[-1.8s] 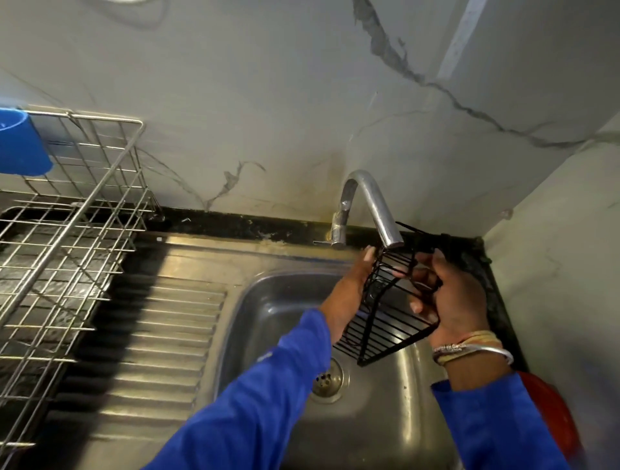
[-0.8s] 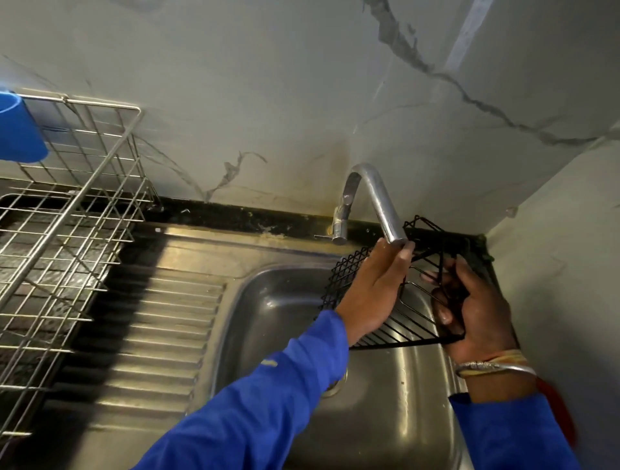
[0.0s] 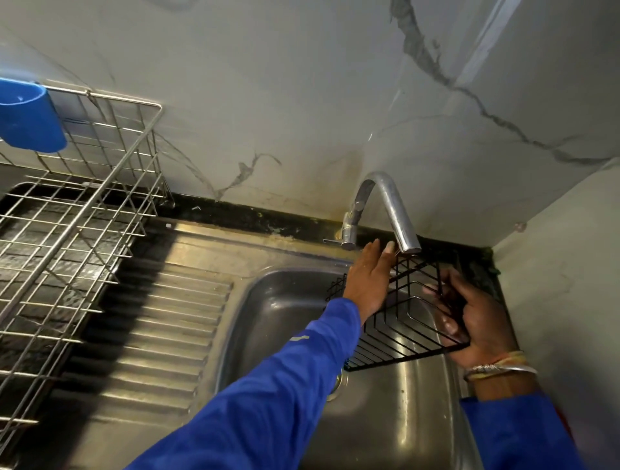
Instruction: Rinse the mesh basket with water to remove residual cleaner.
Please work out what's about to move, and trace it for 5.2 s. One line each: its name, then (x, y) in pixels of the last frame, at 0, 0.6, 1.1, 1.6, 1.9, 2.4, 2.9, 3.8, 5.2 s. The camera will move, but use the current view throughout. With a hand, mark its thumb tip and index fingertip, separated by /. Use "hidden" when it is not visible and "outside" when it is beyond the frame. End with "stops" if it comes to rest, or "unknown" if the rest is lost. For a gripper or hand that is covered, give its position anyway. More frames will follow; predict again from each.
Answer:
black wire mesh basket: (397, 310) (397, 301) (393, 305) (391, 311) (401, 297) (405, 305) (367, 312) (349, 305) (328, 297)
left hand: (397, 245)/(383, 238) (410, 256)/(411, 243) (412, 252)/(411, 255) (407, 253)/(401, 250) (394, 280)/(393, 251) (332, 267)/(343, 283) (326, 313)/(301, 272) (341, 263)/(332, 276) (292, 241)/(281, 260)
right hand: (448, 269)/(437, 276) (447, 265)/(438, 268) (442, 269)/(436, 271) (440, 274)/(430, 278) (466, 272)/(455, 277) (479, 293)/(471, 300) (449, 291)/(421, 292) (365, 230)/(353, 261) (378, 264)/(376, 286)

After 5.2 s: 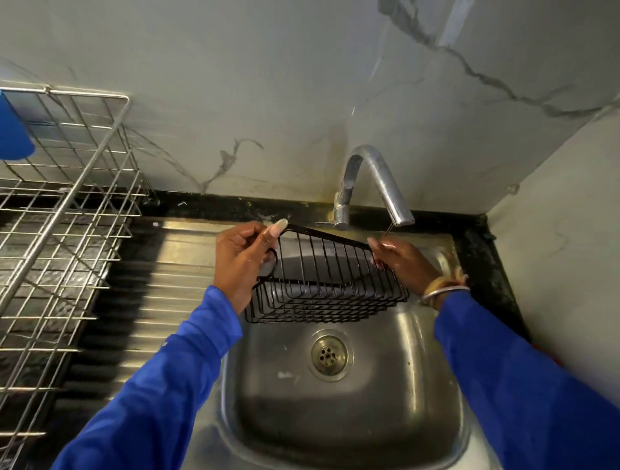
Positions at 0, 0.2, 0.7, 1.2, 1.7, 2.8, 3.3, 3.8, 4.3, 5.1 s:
black wire mesh basket: (325, 279) (329, 282) (360, 293) (365, 296) (374, 301) (373, 292) (367, 297) (354, 287) (365, 294) (379, 288)
left hand: (281, 226)/(273, 247) (275, 223)/(268, 245) (363, 240)/(360, 243) (385, 221)/(367, 240) (401, 260)/(395, 232) (386, 222)/(360, 225) (395, 236)/(372, 229) (397, 244)/(383, 231) (401, 238)/(391, 228) (401, 238)/(404, 214)
right hand: (372, 241)/(372, 263) (380, 246)/(378, 260) (382, 226)/(384, 243) (410, 235)/(405, 254) (434, 245)/(428, 257) (421, 259)/(418, 273) (406, 270)/(401, 305) (407, 249)/(389, 264) (414, 253)/(393, 262) (422, 235)/(399, 249)

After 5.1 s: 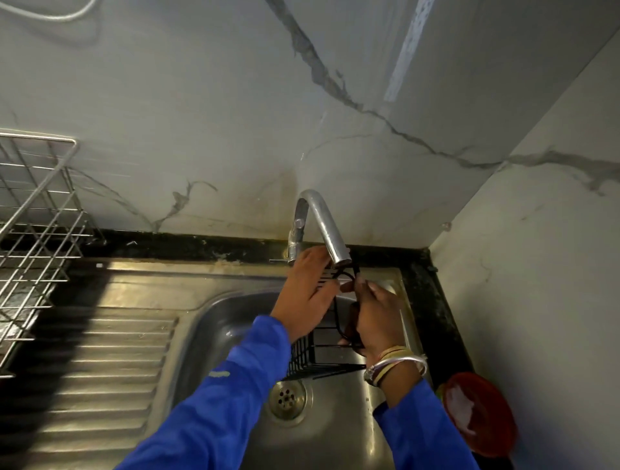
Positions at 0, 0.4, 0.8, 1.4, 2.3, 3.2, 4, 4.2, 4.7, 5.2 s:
black wire mesh basket: (325, 325) (328, 326) (325, 322) (333, 314) (297, 321) (318, 321) (330, 319) (343, 319) (318, 346) (314, 342)
left hand: (343, 276)/(346, 252) (286, 268)/(304, 272) (349, 266)/(325, 242) (337, 257)/(339, 275) (326, 256)/(323, 276) (358, 268)/(344, 246) (335, 249)/(309, 266) (319, 261)/(324, 292) (270, 335)/(284, 328) (279, 310)/(271, 300)
right hand: (362, 272)/(343, 285) (369, 275)/(349, 290) (380, 272)/(361, 281) (397, 272)/(376, 284) (333, 296)/(345, 266) (352, 304)/(370, 273) (321, 331)/(351, 269) (309, 341)/(326, 284) (301, 445)/(263, 368) (324, 292)/(308, 283)

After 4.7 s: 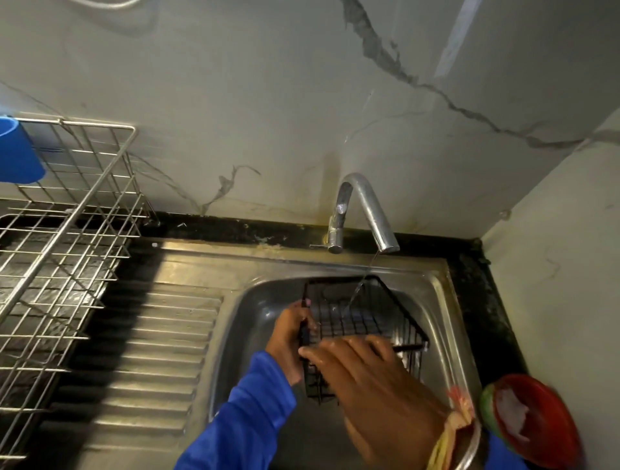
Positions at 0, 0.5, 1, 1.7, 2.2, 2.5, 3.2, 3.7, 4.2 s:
black wire mesh basket: (360, 334) (356, 330) (356, 326) (343, 301) (350, 294) (340, 333) (338, 358) (368, 382) (373, 384)
left hand: (311, 320)/(325, 314) (320, 295)/(313, 285) (319, 297)/(317, 281) (313, 288)/(311, 265) (315, 296)/(311, 268) (313, 320)/(310, 297) (311, 331)/(306, 309) (326, 345)/(334, 327) (334, 349)/(343, 322)
right hand: (343, 430)/(306, 351) (367, 280)/(350, 270) (352, 325)/(333, 309) (323, 366)/(319, 361) (343, 386)/(334, 353) (357, 344)/(353, 350) (352, 302)/(357, 280) (335, 286)/(329, 280) (349, 286)/(345, 286)

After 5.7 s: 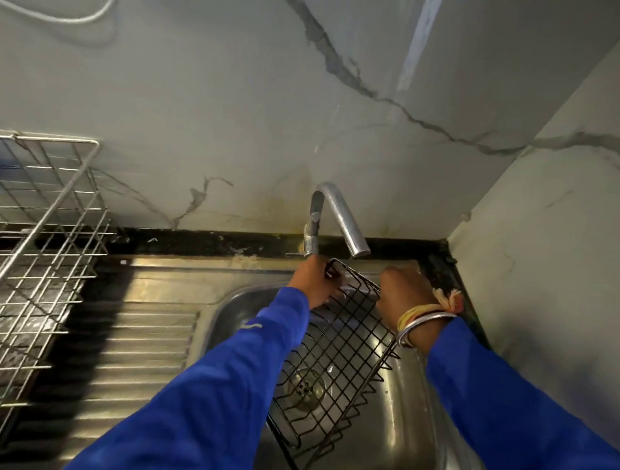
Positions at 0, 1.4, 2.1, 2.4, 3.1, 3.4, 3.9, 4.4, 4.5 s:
black wire mesh basket: (332, 357) (351, 341) (373, 315) (386, 301) (394, 323) (414, 309) (409, 321) (426, 309) (415, 309)
left hand: (338, 278)/(338, 272) (344, 289)/(350, 282) (360, 280)/(358, 261) (327, 319)/(334, 316) (331, 284)/(335, 275) (343, 307)/(350, 308) (341, 316)/(342, 312) (342, 292)/(344, 286) (338, 291)/(339, 287)
right hand: (379, 291)/(383, 282) (411, 274)/(412, 282) (430, 254)/(436, 260) (461, 248)/(457, 255) (444, 294)/(467, 267) (472, 291)/(496, 273) (461, 309)/(489, 290) (476, 305)/(508, 295) (468, 309)/(502, 296)

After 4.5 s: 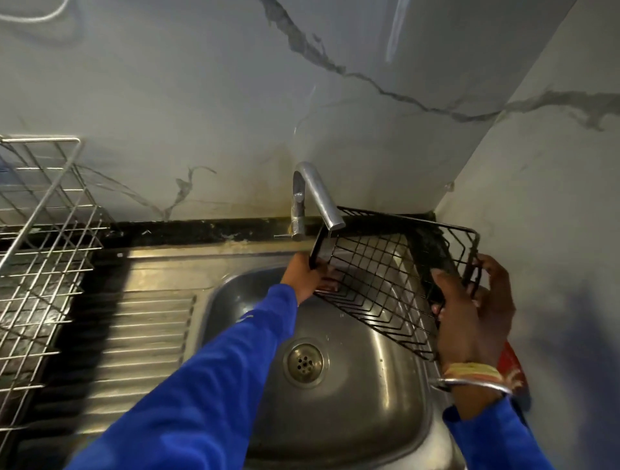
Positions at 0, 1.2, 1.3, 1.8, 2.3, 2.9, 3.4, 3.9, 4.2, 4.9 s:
black wire mesh basket: (395, 278) (373, 281) (364, 286) (373, 312) (382, 289) (381, 271) (388, 258) (327, 300) (298, 314) (279, 301)
left hand: (326, 268)/(327, 264) (327, 234)/(327, 226) (322, 234)/(323, 226) (350, 246)/(354, 240) (350, 274)/(361, 278) (348, 262)/(358, 263) (343, 285)/(356, 285) (303, 249)/(314, 249) (264, 296)/(277, 277) (242, 282)/(248, 266)
right hand: (436, 271)/(468, 257) (422, 326)/(450, 309) (419, 322)/(430, 298) (390, 315)/(413, 308) (391, 299)/(417, 286) (381, 298)/(419, 274) (387, 281)/(430, 264) (346, 311)/(364, 287) (317, 286)/(330, 280) (317, 272)/(312, 271)

